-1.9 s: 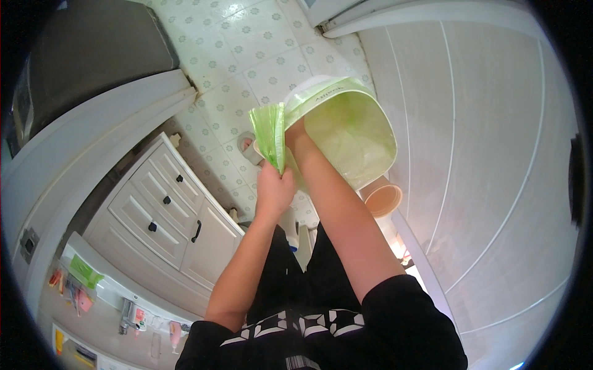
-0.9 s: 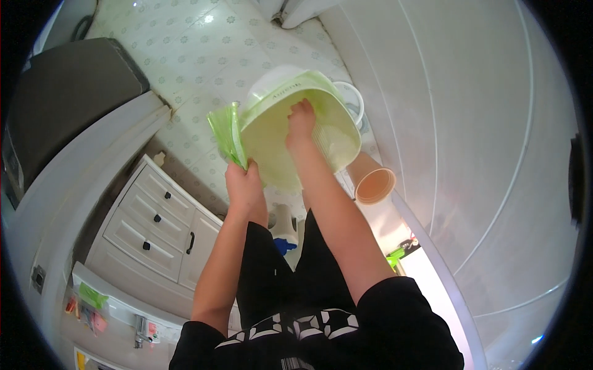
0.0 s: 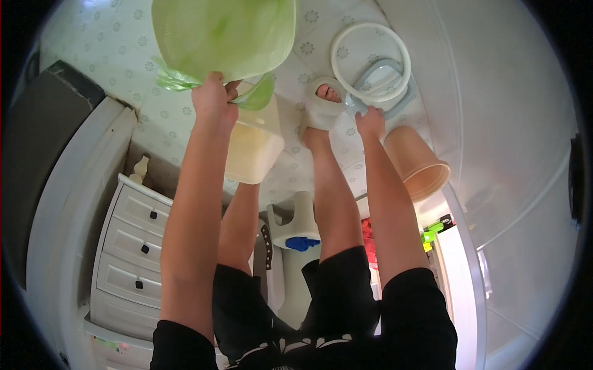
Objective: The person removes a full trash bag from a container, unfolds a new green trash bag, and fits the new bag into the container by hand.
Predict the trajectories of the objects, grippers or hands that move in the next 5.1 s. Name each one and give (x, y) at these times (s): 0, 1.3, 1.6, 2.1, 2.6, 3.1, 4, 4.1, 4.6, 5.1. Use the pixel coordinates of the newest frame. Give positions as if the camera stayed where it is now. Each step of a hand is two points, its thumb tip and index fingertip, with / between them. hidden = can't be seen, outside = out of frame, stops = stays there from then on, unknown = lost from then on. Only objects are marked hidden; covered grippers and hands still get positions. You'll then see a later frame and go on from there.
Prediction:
white square bin with green liner: (225, 33) (222, 11) stops
gray square bin rim: (382, 88) (400, 134) (399, 156) (162, 321) outside hidden outside outside (133, 221) (235, 12)
green trash bag: (199, 85) (190, 182) (158, 224) (106, 279) (98, 347) (91, 369) (86, 329) (84, 330) (64, 232) (154, 46)
left hand: (221, 70)/(218, 66) (231, 197)/(237, 173) (192, 239)/(199, 212) (119, 299)/(137, 285) (111, 358)/(112, 356) outside (99, 346)/(96, 327) (102, 354)/(97, 330) (98, 274)/(85, 233) (171, 64)/(174, 74)
right hand: (359, 114)/(367, 109) (412, 155)/(412, 148) (443, 183)/(434, 169) outside/(221, 350) unknown

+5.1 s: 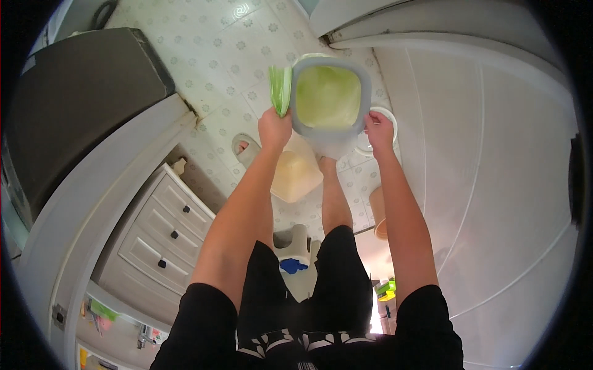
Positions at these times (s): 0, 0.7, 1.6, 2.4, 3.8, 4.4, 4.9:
white square bin with green liner: (328, 95) (328, 95) (328, 95) (328, 95) (297, 95) (290, 86) (307, 84)
gray square bin rim: (331, 98) (334, 92) (318, 93) (312, 91) (296, 96) (288, 87) (307, 88)
green trash bag: (280, 92) (289, 83) (274, 89) (266, 79) (247, 124) (245, 99) (256, 74)
left hand: (290, 110)/(284, 115) (295, 102)/(289, 103) (279, 107)/(274, 110) (274, 94)/(268, 95) (261, 128)/(259, 132) (262, 98)/(261, 101) (279, 81)/(268, 82)
right hand: (366, 115)/(366, 113) (365, 111)/(367, 109) (350, 112)/(354, 105) (338, 120)/(344, 117) (323, 111)/(347, 100) (314, 73)/(328, 55) (343, 93)/(357, 85)

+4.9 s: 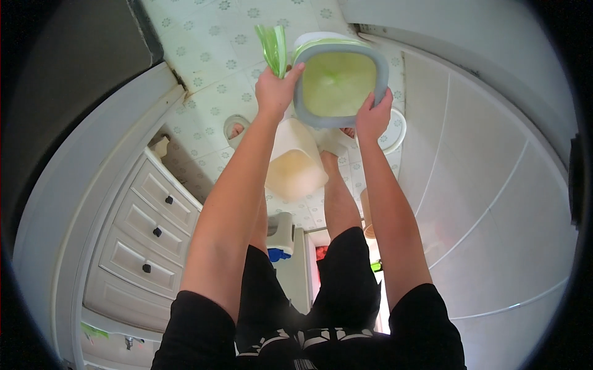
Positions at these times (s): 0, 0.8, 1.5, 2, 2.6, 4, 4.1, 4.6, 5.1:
white square bin with green liner: (338, 80) (386, 91) (384, 79) stops
gray square bin rim: (340, 85) (393, 95) (391, 84) stops
green trash bag: (274, 53) (264, 107) (267, 291) outside hidden outside outside outside (429, 357)
left hand: (304, 68)/(286, 65) (281, 117)/(289, 104) (251, 315)/(261, 304) outside unknown
right hand: (371, 95)/(388, 89) (375, 129)/(385, 126) (320, 308)/(316, 300) outside unknown

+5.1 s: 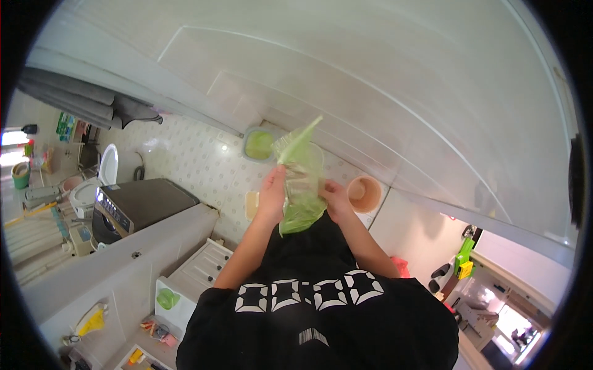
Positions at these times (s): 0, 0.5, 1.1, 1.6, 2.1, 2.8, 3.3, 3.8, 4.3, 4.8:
green trash bag: (301, 180) (351, 184) (355, 199) (364, 212) (359, 256) (371, 287) (377, 279) (379, 264) (376, 273) (369, 267)
left hand: (283, 166)/(297, 167) (307, 142)/(319, 146) (327, 147)/(332, 150) (350, 227)/(346, 226) (361, 271)/(354, 265) (385, 273)/(383, 276) (386, 271)/(394, 266) (396, 241)/(391, 249) (374, 273)/(381, 268) (381, 251)/(384, 249)
right hand: (318, 189)/(315, 179) (399, 211)/(396, 204) (387, 256)/(387, 254) (343, 232)/(352, 233) (351, 271)/(352, 270) (368, 307)/(372, 301) (372, 292)/(372, 288) (368, 287)/(377, 282) (364, 277)/(374, 274) (361, 288)/(365, 284)

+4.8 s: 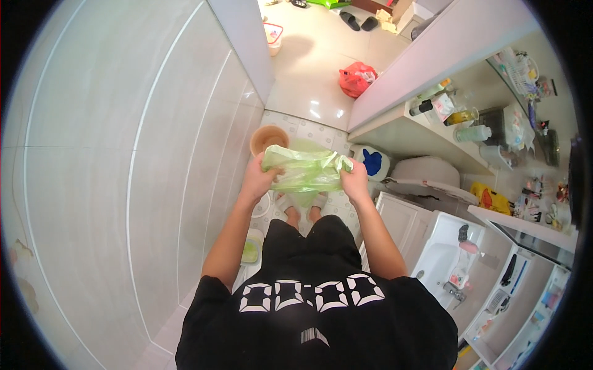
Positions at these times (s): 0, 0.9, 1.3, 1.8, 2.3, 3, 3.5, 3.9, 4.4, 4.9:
green trash bag: (307, 171) (295, 166) (284, 169) (294, 167) (300, 169) (293, 162) (295, 162) (299, 161) (302, 172) (288, 164)
left hand: (280, 167)/(280, 160) (253, 172)/(252, 158) (242, 160)/(252, 155) (253, 174)/(251, 162) (258, 166)/(259, 158) (248, 161)/(241, 145) (253, 164)/(251, 152) (254, 154)/(260, 149) (267, 170)/(270, 174) (259, 167)/(263, 169)
right hand: (338, 170)/(335, 164) (332, 160)/(328, 153) (324, 173)/(321, 165) (335, 162)/(334, 145) (345, 153)/(344, 144) (343, 147)/(338, 129) (341, 144)/(334, 146) (342, 145)/(335, 148) (336, 157)/(329, 159) (315, 155)/(310, 155)

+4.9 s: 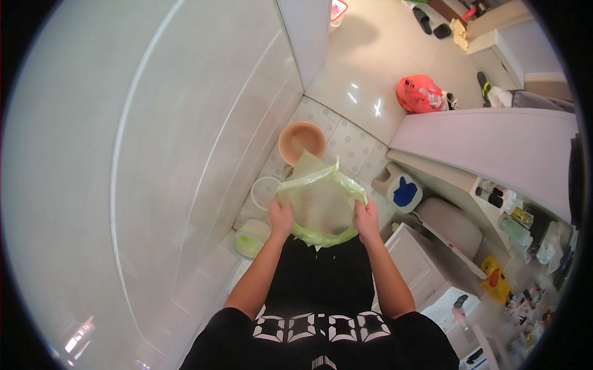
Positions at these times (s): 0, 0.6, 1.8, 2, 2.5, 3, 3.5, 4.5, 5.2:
green trash bag: (322, 202) (305, 149) (326, 153) (327, 151) (322, 152) (323, 153) (320, 153) (324, 149) (325, 152)
round orange bin: (302, 143) (302, 143) (302, 143) (302, 143) (327, 151) (331, 157) (325, 154) (329, 144) (328, 146)
left hand: (285, 195)/(290, 198) (283, 145)/(283, 145) (304, 152)/(305, 154) (306, 150)/(308, 150) (304, 140)/(303, 140) (306, 139)/(304, 137) (300, 149)/(297, 148) (308, 156)/(305, 154) (303, 156)/(303, 160)
right hand: (356, 202)/(350, 198) (326, 148)/(328, 145) (337, 158)/(335, 150) (324, 158)/(320, 148) (326, 154)/(323, 144) (328, 150)/(331, 145) (318, 152)/(321, 146) (326, 150)/(326, 146) (341, 169)/(339, 161)

